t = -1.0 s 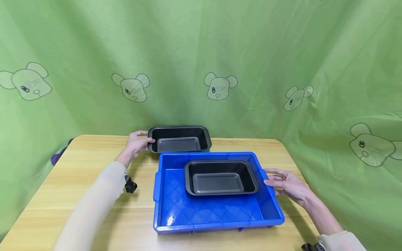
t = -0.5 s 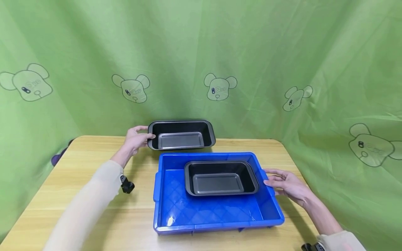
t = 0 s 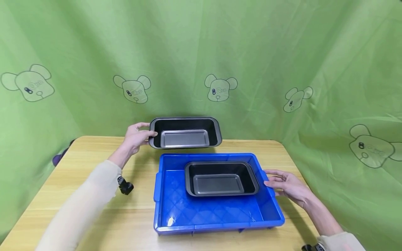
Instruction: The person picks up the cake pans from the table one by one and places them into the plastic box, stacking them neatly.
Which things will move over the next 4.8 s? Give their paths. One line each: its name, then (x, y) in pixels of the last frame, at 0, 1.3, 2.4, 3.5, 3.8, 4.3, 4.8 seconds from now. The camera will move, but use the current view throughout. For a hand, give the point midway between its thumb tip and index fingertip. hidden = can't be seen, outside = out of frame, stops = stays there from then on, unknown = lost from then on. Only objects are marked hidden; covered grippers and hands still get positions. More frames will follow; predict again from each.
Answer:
black rectangular cake pan: (185, 133) (201, 146) (219, 170) (221, 176) stops
left hand: (164, 130) (175, 140) (194, 160) (200, 167) (200, 167) (199, 170) (198, 170)

